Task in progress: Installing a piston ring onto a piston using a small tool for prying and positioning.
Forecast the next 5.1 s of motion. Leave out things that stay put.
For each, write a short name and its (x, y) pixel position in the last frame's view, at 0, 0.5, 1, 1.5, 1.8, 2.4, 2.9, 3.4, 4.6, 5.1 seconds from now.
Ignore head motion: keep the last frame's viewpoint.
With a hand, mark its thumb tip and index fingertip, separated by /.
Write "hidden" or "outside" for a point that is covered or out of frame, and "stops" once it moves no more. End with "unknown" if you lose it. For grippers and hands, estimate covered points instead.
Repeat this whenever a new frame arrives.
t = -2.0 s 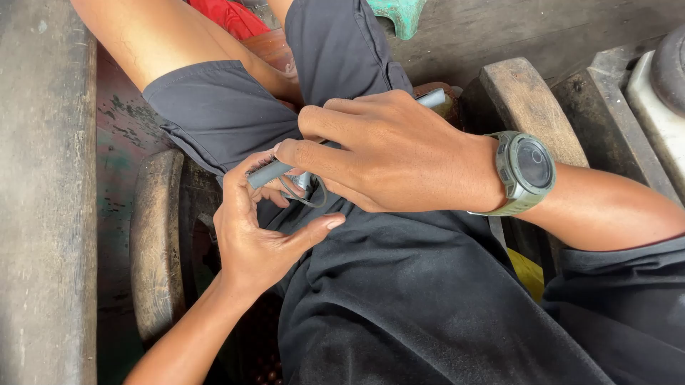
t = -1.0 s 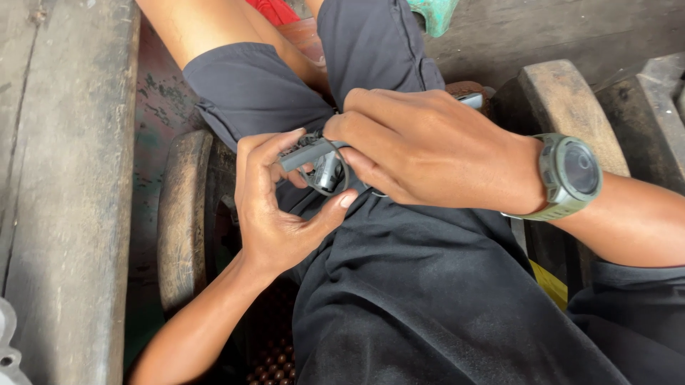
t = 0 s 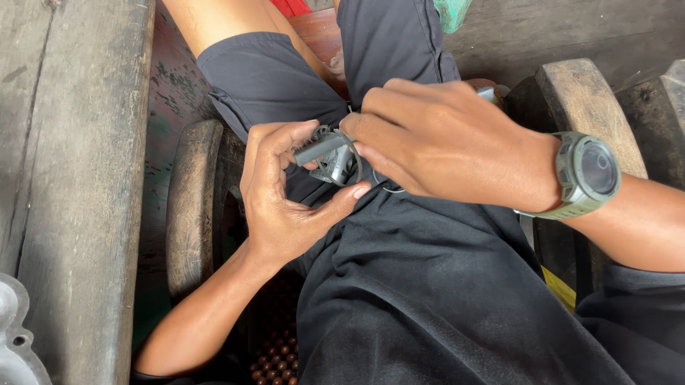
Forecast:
thin dark metal piston ring: (338, 159) (334, 163) (329, 165) (338, 161) (335, 163) (323, 165) (325, 166) (330, 167) (332, 160) (327, 157)
left hand: (366, 181)/(312, 126) (360, 184)/(307, 134) (358, 186)/(304, 137) (364, 186)/(316, 126) (368, 191)/(317, 129) (348, 182)/(310, 131) (356, 187)/(311, 134) (366, 192)/(298, 119) (354, 187)/(310, 116) (347, 181)/(304, 114)
right hand: (360, 142)/(357, 130) (358, 145)/(354, 135) (357, 147)/(355, 134) (364, 139)/(359, 131) (364, 142)/(354, 134) (360, 141)/(360, 129) (361, 141)/(359, 128) (361, 140)/(347, 125) (368, 122)/(352, 124) (372, 122)/(358, 121)

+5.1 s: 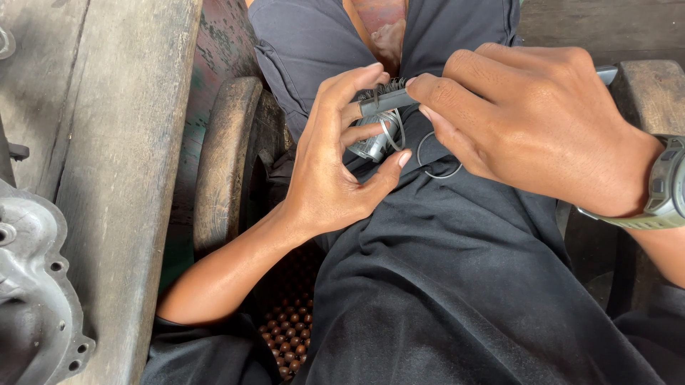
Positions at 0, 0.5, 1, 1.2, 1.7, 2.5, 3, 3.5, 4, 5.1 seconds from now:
small grey brush: (395, 99) (398, 95) (400, 92) (402, 91) (404, 94) (406, 95) (403, 105) (405, 85) (441, 39) (420, 112)
thin dark metal piston ring: (392, 123) (391, 122) (388, 115) (389, 113) (385, 108) (384, 117) (385, 115) (382, 110) (384, 101) (402, 120)
left hand: (407, 153)/(377, 71) (407, 153)/(377, 75) (401, 144)/(381, 76) (403, 146)/(381, 67) (401, 144)/(382, 61) (402, 151)/(386, 77) (402, 149)/(387, 75) (394, 146)/(380, 66) (393, 148)/(378, 65) (404, 157)/(413, 80)
right hand: (441, 93)/(427, 89) (439, 88)/(435, 85) (442, 87)/(437, 83) (443, 86)/(434, 82) (439, 91)/(435, 83) (433, 97)/(429, 75) (432, 99)/(426, 87) (438, 82)/(429, 70) (477, 21)/(461, 19) (483, 48)/(420, 83)

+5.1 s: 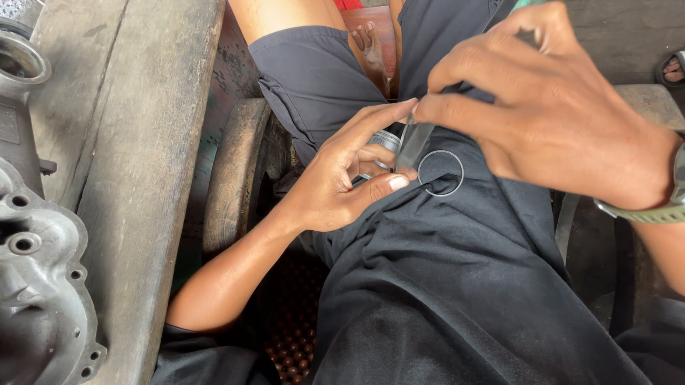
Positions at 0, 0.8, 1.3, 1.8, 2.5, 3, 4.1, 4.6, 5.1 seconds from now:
small grey brush: (420, 135) (419, 132) (419, 123) (410, 143) (407, 151) (413, 133) (414, 133) (410, 145) (412, 148)
right hand: (477, 80)/(419, 110) (485, 95)/(431, 109) (462, 97)/(424, 94) (465, 113)/(409, 116) (446, 124)/(410, 124) (460, 105)/(418, 108) (459, 106)/(417, 110) (463, 115)/(413, 119) (459, 117)/(414, 122)

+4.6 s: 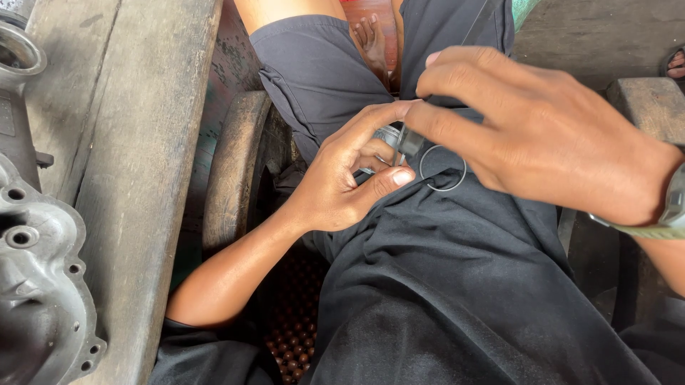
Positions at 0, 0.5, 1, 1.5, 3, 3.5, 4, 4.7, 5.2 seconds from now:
small grey brush: (413, 139) (415, 142) (420, 125) (415, 153) (419, 138) (415, 160) (420, 138) (414, 151) (411, 165)
right hand: (467, 108)/(416, 112) (463, 109)/(417, 115) (457, 98)/(429, 102) (470, 109)/(422, 124) (461, 107)/(424, 109) (455, 123)/(415, 133) (453, 111)/(421, 108) (448, 123)/(420, 120) (443, 134)/(412, 133)

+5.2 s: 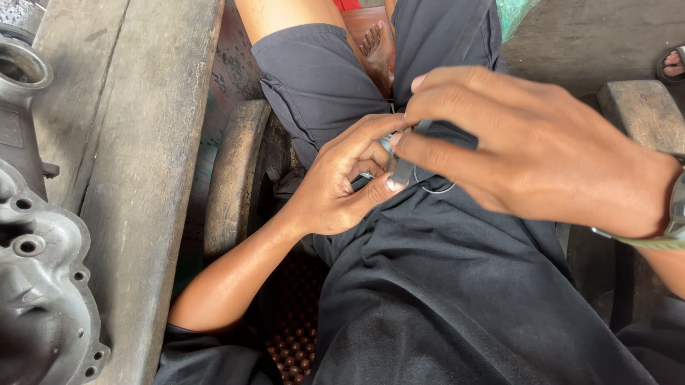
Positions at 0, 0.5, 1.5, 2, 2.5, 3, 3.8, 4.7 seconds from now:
small grey brush: (404, 168) (410, 143) (411, 143) (398, 159) (399, 154) (403, 144) (398, 173) (411, 135)
thin dark metal piston ring: (392, 153) (393, 147) (396, 144) (388, 147) (388, 143) (396, 143) stops
left hand: (404, 177)/(412, 119) (403, 175)/(409, 116) stops
right hand: (433, 138)/(404, 138) (443, 116)/(407, 118) (437, 121)/(411, 115) (437, 128)/(404, 136) (446, 121)/(406, 134) (456, 112)/(409, 124) (431, 141)/(393, 149) (447, 105)/(420, 114)

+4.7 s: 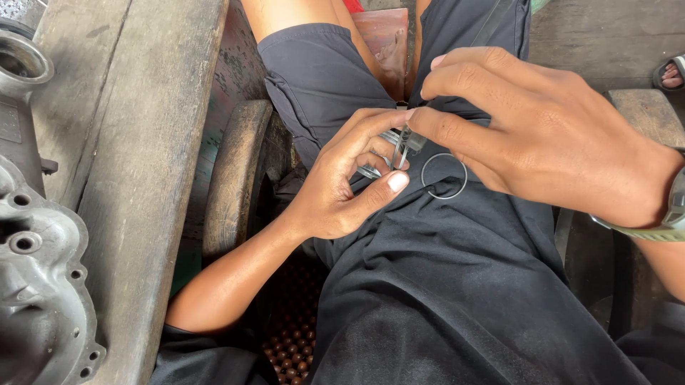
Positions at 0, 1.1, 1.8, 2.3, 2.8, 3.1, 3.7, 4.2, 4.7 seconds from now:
small grey brush: (416, 139) (409, 157) (409, 161) (411, 156) (410, 160) (419, 139) (429, 118) (410, 162) (425, 136)
thin dark metal piston ring: (401, 147) (400, 147) (400, 149) (399, 151) (405, 155) (411, 155) (396, 135) (401, 155) (405, 160)
left hand: (403, 175)/(413, 116) (407, 171)/(411, 111) (409, 178)/(411, 114) (403, 177)/(411, 111) (408, 186)/(402, 107) (409, 187)/(401, 100) (398, 171)/(393, 97) (405, 181)/(401, 119) (411, 190)/(410, 134)
right hand: (453, 110)/(426, 119) (437, 134)/(416, 133) (443, 129)/(405, 134) (445, 124)/(411, 128) (437, 129)/(414, 129) (451, 116)/(418, 120) (454, 91)/(433, 104) (429, 171)/(407, 147) (429, 148)/(431, 124)

